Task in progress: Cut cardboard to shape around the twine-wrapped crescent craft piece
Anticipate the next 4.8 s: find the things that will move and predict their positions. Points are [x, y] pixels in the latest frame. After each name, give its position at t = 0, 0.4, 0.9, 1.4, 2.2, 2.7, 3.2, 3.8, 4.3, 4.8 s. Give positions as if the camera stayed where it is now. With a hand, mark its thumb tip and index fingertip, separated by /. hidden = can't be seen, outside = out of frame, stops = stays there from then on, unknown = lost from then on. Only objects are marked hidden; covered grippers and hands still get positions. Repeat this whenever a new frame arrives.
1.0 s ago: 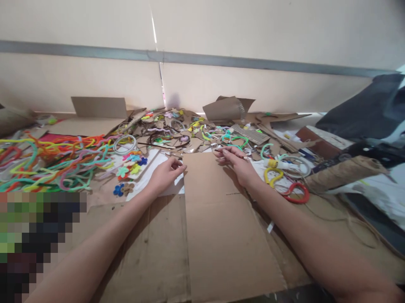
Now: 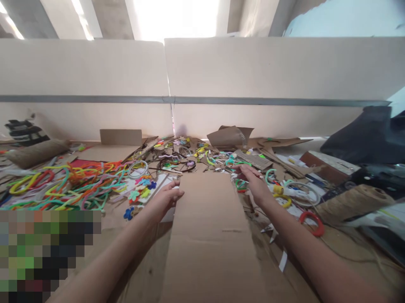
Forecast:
rectangular cardboard sheet: [209, 236] [208, 243] [201, 240] [194, 228] stops
twine-wrapped crescent: hidden hidden hidden hidden hidden hidden [148, 147] [151, 114] [206, 157] [248, 181]
left hand: [187, 195]/[186, 185] [195, 203]/[195, 189] [190, 197]/[193, 188] [199, 207]/[196, 190] [199, 211]/[198, 191] [179, 175]/[181, 167] [150, 152]/[145, 149] [131, 134]/[138, 132] [171, 159]/[177, 157] [183, 202]/[181, 205]
right hand: [241, 166]/[233, 169] [231, 177]/[231, 174] [233, 181]/[229, 176] [202, 210]/[201, 190] [203, 210]/[202, 193] [207, 211]/[205, 195] [207, 210]/[204, 195] [208, 205]/[203, 191] [233, 172]/[234, 153] [265, 199]/[251, 182]

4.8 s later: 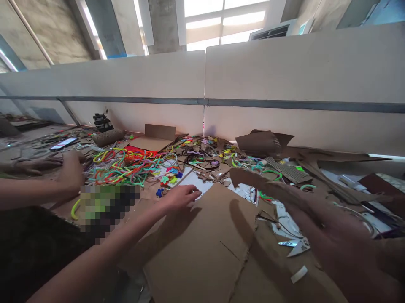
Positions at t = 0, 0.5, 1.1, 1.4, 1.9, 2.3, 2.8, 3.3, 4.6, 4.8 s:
rectangular cardboard sheet: [206, 240] [206, 240] [198, 244] [196, 235] [194, 227] [204, 221] [208, 228] [207, 228] [206, 218] [205, 218]
twine-wrapped crescent: [269, 185] [207, 220] [213, 222] [208, 215] [207, 211] [209, 199] [209, 201] [209, 203] [212, 193] [209, 193]
left hand: [203, 192]/[201, 195] [202, 200]/[203, 202] [208, 202]/[212, 198] [212, 197]/[215, 195] [210, 200]/[213, 194] [210, 191]/[213, 185] [212, 192]/[216, 187] [214, 194]/[219, 190] [212, 191]/[219, 187] [216, 193]/[219, 188]
right hand: [283, 205]/[272, 187] [237, 260]/[223, 239] [235, 218]/[229, 199] [231, 209]/[227, 194] [228, 205]/[224, 189] [245, 188]/[247, 171] [240, 195]/[245, 171] [241, 195]/[247, 174] [245, 199]/[245, 179] [243, 199]/[246, 178]

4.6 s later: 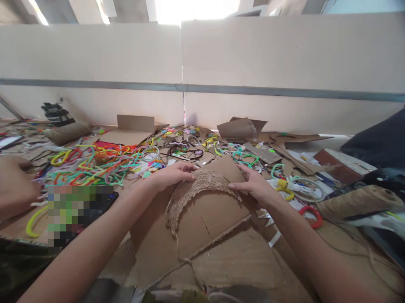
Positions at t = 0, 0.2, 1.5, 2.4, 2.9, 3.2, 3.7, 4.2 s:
rectangular cardboard sheet: [193, 212] [193, 212] [197, 212] [199, 170] [205, 173] [198, 166] [214, 195] [208, 195]
twine-wrapped crescent: [197, 183] [195, 184] [186, 195] [221, 171] [228, 176] [234, 184] [234, 201] [229, 198]
left hand: [198, 181]/[204, 177] [202, 184]/[204, 178] [200, 188]/[210, 187] [229, 285]/[227, 269] outside/[234, 279] unknown
right hand: [229, 185]/[228, 166] [227, 185]/[228, 165] [218, 191]/[213, 184] [223, 177]/[222, 171] [226, 188]/[228, 181] [237, 196]/[233, 187] [239, 207]/[235, 198] [230, 208]/[229, 199]

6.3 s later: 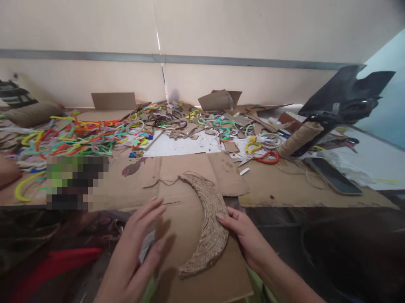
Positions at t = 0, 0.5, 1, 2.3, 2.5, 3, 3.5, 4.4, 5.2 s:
rectangular cardboard sheet: [193, 223] [197, 228] [195, 216] [193, 212] [192, 213] [191, 216] stops
twine-wrapped crescent: [214, 221] [216, 223] [214, 210] [209, 208] [208, 206] [207, 208] [208, 204] [206, 205] [205, 199]
left hand: [160, 235]/[164, 209] [207, 218]/[214, 196] [205, 204]/[211, 184] [203, 203]/[206, 184] [199, 196]/[205, 182] [203, 199]/[201, 180] [203, 201]/[200, 180] [189, 198]/[202, 177] [190, 192]/[192, 175]
right hand: [216, 216]/[211, 213] [220, 213]/[211, 209] [212, 225]/[204, 204] [215, 211]/[204, 205] [211, 213]/[202, 205] [208, 213]/[200, 205] [224, 188]/[219, 186] [196, 169]/[198, 169] [198, 160]/[201, 164]

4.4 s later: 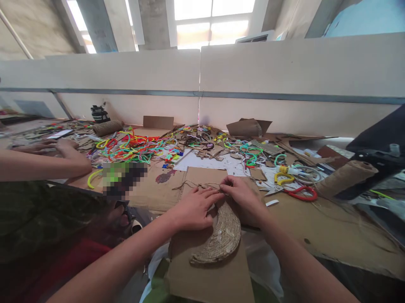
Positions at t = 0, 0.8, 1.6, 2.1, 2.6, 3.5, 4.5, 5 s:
twine-wrapped crescent: [228, 226] [228, 219] [209, 201] [214, 173] [218, 195] [224, 225] [227, 230] [228, 228]
left hand: [211, 214]/[226, 196] [213, 208]/[217, 192] [199, 179]/[195, 178] [188, 154]/[183, 156] unknown
right hand: [221, 187]/[222, 188] [223, 179]/[226, 184] [229, 174]/[228, 171] [190, 203]/[179, 203] [227, 263]/[216, 260] [241, 239]/[245, 247] [240, 248]/[230, 232] [241, 248]/[230, 230]

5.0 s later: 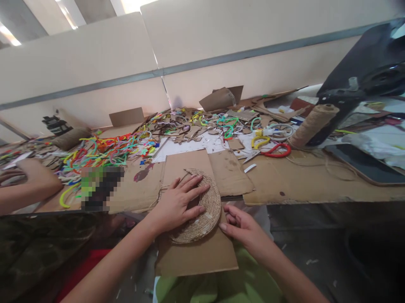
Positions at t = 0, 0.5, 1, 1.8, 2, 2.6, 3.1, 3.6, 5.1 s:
rectangular cardboard sheet: [193, 213] [196, 212] [195, 216] [196, 214] [197, 214] [193, 216] [192, 215] [190, 198] [190, 198]
red-handled scissors: [270, 151] [270, 151] [270, 151] [270, 151] [270, 151] [270, 151] [270, 151] [270, 151] [325, 138]
yellow-handled scissors: [260, 141] [260, 141] [260, 141] [260, 141] [260, 141] [260, 141] [260, 141] [260, 141] [294, 131]
left hand: [204, 209]/[209, 188] [198, 188]/[207, 184] [200, 193]/[207, 187] [191, 176]/[202, 179] [196, 186]/[205, 182] [208, 199]/[204, 178] [207, 200]/[208, 181] [202, 201]/[207, 179] [205, 205]/[207, 178]
right hand: [219, 224]/[211, 209] [219, 210]/[212, 211] [210, 214]/[206, 211] [211, 214]/[206, 210] [211, 214]/[207, 210] [209, 211]/[204, 210] [210, 209]/[203, 207] [261, 183]/[251, 185] [296, 144]/[295, 125]

